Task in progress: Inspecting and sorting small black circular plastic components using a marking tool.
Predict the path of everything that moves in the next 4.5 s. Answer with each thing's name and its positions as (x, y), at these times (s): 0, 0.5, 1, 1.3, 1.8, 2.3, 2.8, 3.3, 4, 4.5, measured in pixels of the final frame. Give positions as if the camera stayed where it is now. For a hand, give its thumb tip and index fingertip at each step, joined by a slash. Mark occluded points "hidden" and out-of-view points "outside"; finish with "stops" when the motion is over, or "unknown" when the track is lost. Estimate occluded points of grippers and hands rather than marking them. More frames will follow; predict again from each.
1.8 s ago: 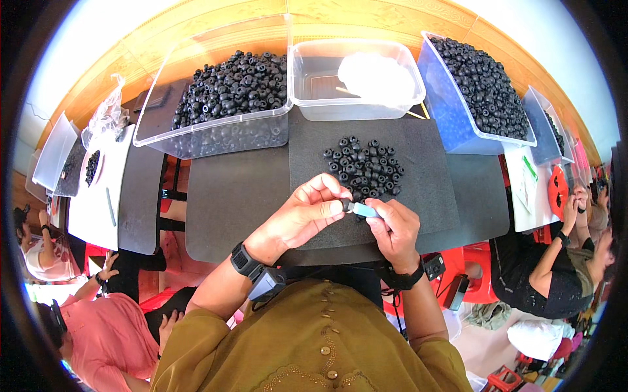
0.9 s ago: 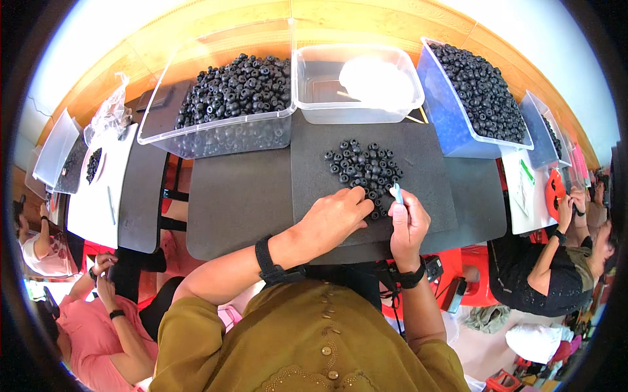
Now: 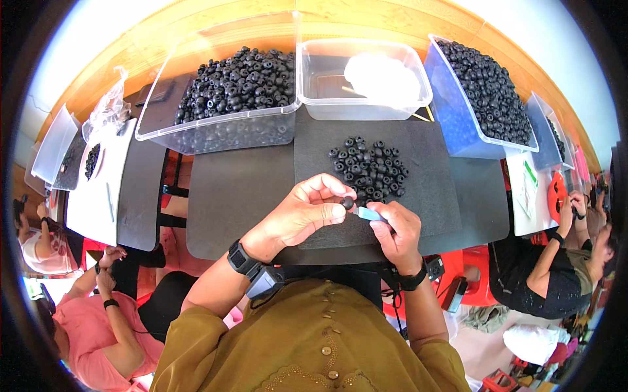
light blue marking tool: (369, 214) (367, 216) (364, 218) (362, 221) (403, 197) (417, 191) (418, 191) (388, 207) (369, 215) (367, 215)
small black plastic ring: (347, 203) (350, 205) (348, 210) (344, 214) (336, 213) hidden hidden hidden hidden hidden
small black plastic ring: hidden hidden hidden hidden (379, 216) (379, 216) (369, 208) (359, 201) (353, 203) (351, 204)
left hand: (338, 208)/(340, 190) (341, 207)/(342, 192) (338, 208)/(338, 198) (334, 215)/(333, 203) (325, 213)/(323, 195) (351, 213)/(358, 199) (372, 226)/(378, 219) (355, 212)/(358, 194) (343, 206)/(349, 192) (341, 206)/(345, 194)

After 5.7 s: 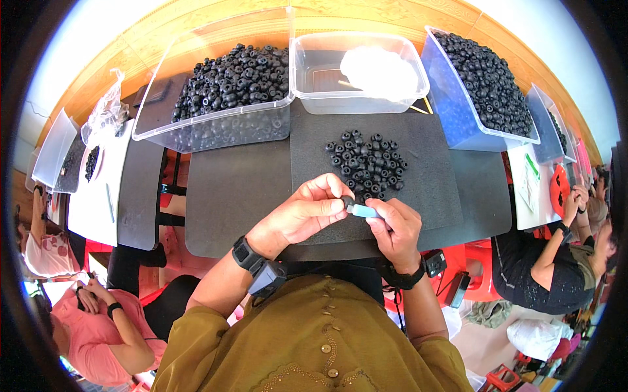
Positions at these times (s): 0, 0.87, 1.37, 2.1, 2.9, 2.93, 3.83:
light blue marking tool: (364, 211) (364, 211) (363, 211) (412, 188) (433, 185) (432, 185) (373, 211)
small black plastic ring: (346, 202) (347, 200) (346, 201) (298, 180) hidden hidden hidden
small black plastic ring: (388, 207) (388, 207) (388, 207) (388, 207) hidden hidden (357, 196)
left hand: (338, 201)/(335, 194) (337, 198)/(338, 188) (335, 202)/(337, 191) (289, 181)/(299, 171) (383, 212)/(390, 200) (383, 212)/(390, 200) (354, 207)/(356, 188)
right hand: (367, 216)/(370, 204) (366, 218)/(370, 203) (365, 217)/(369, 204) (406, 200)/(402, 189) (430, 197)/(422, 184) (429, 196)/(421, 184) (375, 218)/(377, 205)

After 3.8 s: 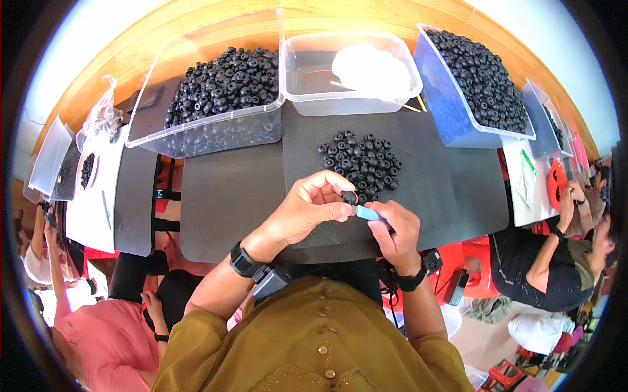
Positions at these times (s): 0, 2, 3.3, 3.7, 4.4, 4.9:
light blue marking tool: (367, 213) (372, 210) (367, 207) (408, 187) (400, 189) (376, 202)
small black plastic ring: (349, 198) (345, 190) (352, 206) (242, 96) hidden hidden
small black plastic ring: hidden hidden hidden (363, 197) (365, 201) (345, 189)
left hand: (347, 209)/(348, 190) (338, 191)/(345, 183) (345, 214)/(349, 210) (238, 109)/(235, 95) (363, 210)/(364, 195) (339, 198)/(344, 181)
right hand: (369, 220)/(371, 207) (372, 217)/(373, 203) (378, 209)/(381, 197) (404, 198)/(397, 189) (400, 199)/(395, 191) (379, 210)/(379, 198)

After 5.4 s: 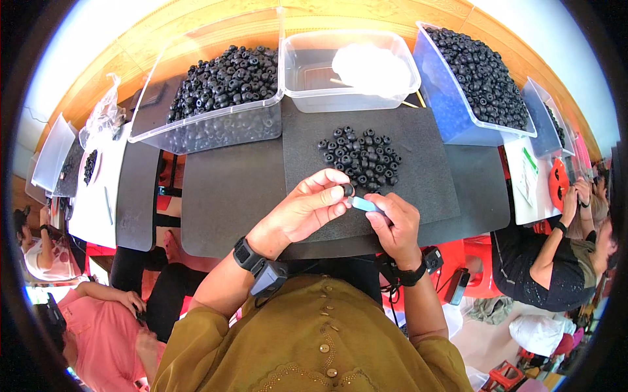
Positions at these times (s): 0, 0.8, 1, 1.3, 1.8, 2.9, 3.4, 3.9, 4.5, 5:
light blue marking tool: (364, 204) (365, 204) (387, 178) (401, 180) (396, 182) (371, 202) (365, 205) (365, 203) (391, 181) (398, 180)
small black plastic ring: (347, 190) (348, 195) (355, 233) (224, 101) hidden hidden hidden hidden hidden hidden
small black plastic ring: (352, 185) (352, 185) (352, 185) (352, 185) hidden (348, 189) (349, 194) (347, 193) (347, 216) hidden
left hand: (334, 189)/(343, 180) (337, 193)/(344, 187) (348, 232)/(351, 221) (224, 112)/(220, 98) (352, 197)/(351, 180) (340, 192)/(346, 181) (341, 192)/(346, 184) (339, 193)/(342, 186) (341, 216)/(344, 207) (237, 112)/(236, 95)
right hand: (365, 213)/(369, 198) (366, 212)/(371, 199) (390, 190)/(390, 182) (398, 192)/(395, 184) (395, 192)/(393, 184) (373, 209)/(372, 196) (367, 212)/(368, 198) (367, 211)/(369, 198) (393, 191)/(392, 182) (396, 193)/(395, 183)

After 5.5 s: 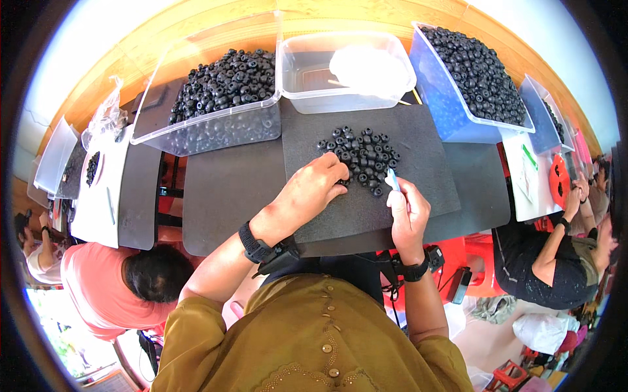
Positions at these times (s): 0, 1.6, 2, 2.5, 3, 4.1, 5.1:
light blue marking tool: (394, 180) hidden (365, 199) (365, 199) (365, 199) (376, 206) (416, 184)
small black plastic ring: hidden (349, 185) (349, 187) (348, 187) (348, 189) (361, 194) hidden
left hand: (344, 190)/(345, 176) (336, 184)/(346, 175) (335, 184)/(346, 175) (334, 183)/(347, 177) (335, 185)/(347, 179) (351, 192)/(359, 187) (330, 161)/(337, 145)

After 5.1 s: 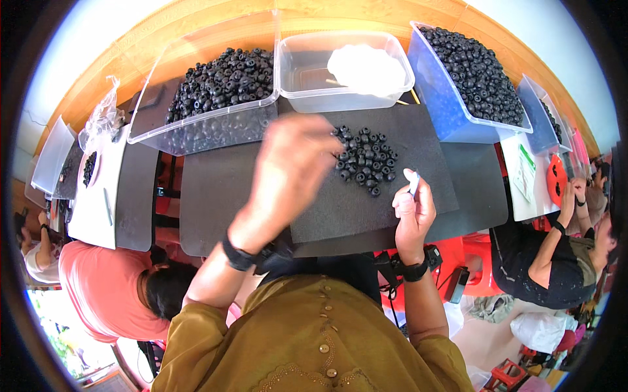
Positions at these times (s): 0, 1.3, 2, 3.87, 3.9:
light blue marking tool: (413, 184) (366, 205) (363, 204) (404, 190) (405, 189)
small black plastic ring: (375, 191) (345, 190) (346, 193) hidden hidden
left hand: (326, 162)/(333, 145) (333, 189)/(340, 180) (333, 191)/(342, 186) (348, 183)/(342, 167) (348, 182)/(344, 166)
right hand: (400, 194)/(404, 173) (365, 209)/(369, 197) (362, 210)/(369, 199) (390, 197)/(386, 189) (390, 197)/(386, 190)

